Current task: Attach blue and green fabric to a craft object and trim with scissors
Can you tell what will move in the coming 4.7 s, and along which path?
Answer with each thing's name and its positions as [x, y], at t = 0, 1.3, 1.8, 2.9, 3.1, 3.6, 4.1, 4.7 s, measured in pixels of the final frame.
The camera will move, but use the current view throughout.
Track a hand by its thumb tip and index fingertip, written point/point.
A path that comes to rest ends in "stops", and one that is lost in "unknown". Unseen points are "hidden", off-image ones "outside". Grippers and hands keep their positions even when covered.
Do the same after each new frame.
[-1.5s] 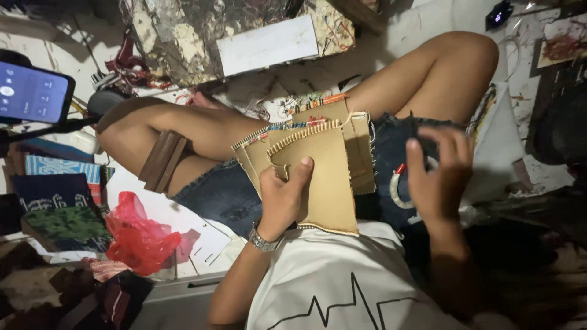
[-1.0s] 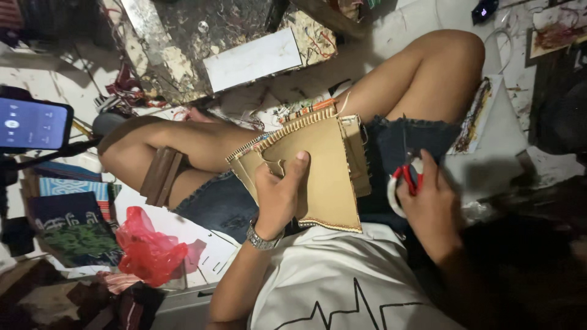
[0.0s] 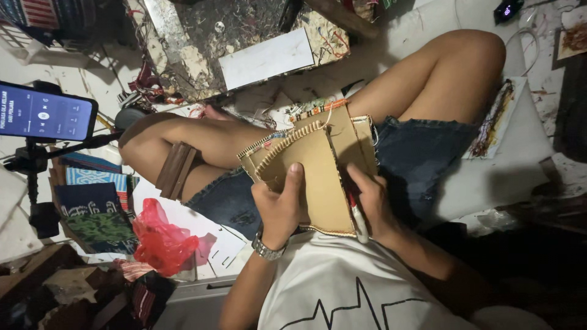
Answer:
tan panel with striped fabric edging: [312, 179] [313, 187] [313, 188] [311, 189] [312, 189] [307, 186] [278, 179] [271, 175]
red and white handled scissors: [351, 197] [349, 186] [347, 182] [338, 180] [338, 180] [343, 178] [353, 166] [389, 165]
left hand: [295, 168]/[298, 185] [298, 173]/[299, 193] [293, 174]/[292, 197] [290, 177]/[291, 199] [291, 176]/[292, 197] [287, 173]/[291, 191] [262, 174]/[263, 182] [257, 167]/[257, 173]
right hand: [337, 191]/[339, 188] [349, 186]/[349, 179] [352, 175]/[347, 162] [356, 167]/[343, 157] [358, 167]/[342, 157] [341, 176]/[346, 158] [365, 148]/[344, 161] [388, 164]/[404, 148]

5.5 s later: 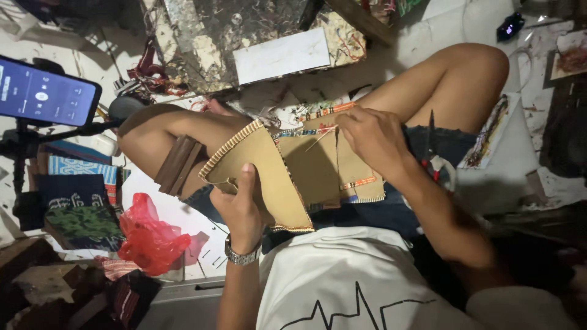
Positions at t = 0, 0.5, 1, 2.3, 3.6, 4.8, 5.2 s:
tan panel with striped fabric edging: [264, 174] [278, 177] [316, 172] [330, 196] [297, 253] [302, 261] [301, 261]
red and white handled scissors: [434, 160] [434, 160] [434, 160] [434, 160] [404, 234] [386, 236] [387, 237]
left hand: [249, 160]/[248, 163] [263, 172]/[262, 177] [293, 170]/[297, 178] [312, 172]/[315, 185] [310, 217]/[298, 226] [319, 222]/[322, 235] [318, 224]/[318, 237]
right hand: [343, 125]/[342, 127] [395, 93]/[394, 79] [332, 160]/[329, 156] [388, 175]/[384, 168] [390, 245]/[382, 228] [373, 253]/[366, 238] [371, 251]/[367, 238]

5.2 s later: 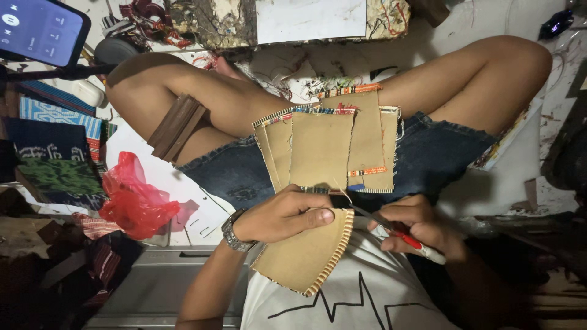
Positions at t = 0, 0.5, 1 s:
tan panel with striped fabric edging: [306, 249] [305, 240] [322, 201]
red and white handled scissors: [400, 235] [469, 170] [460, 164]
left hand: [330, 213]/[327, 225] [324, 205]/[305, 213] [308, 169]/[315, 170]
right hand: [380, 245]/[374, 231] [481, 172]/[436, 160] [436, 158]/[455, 158]

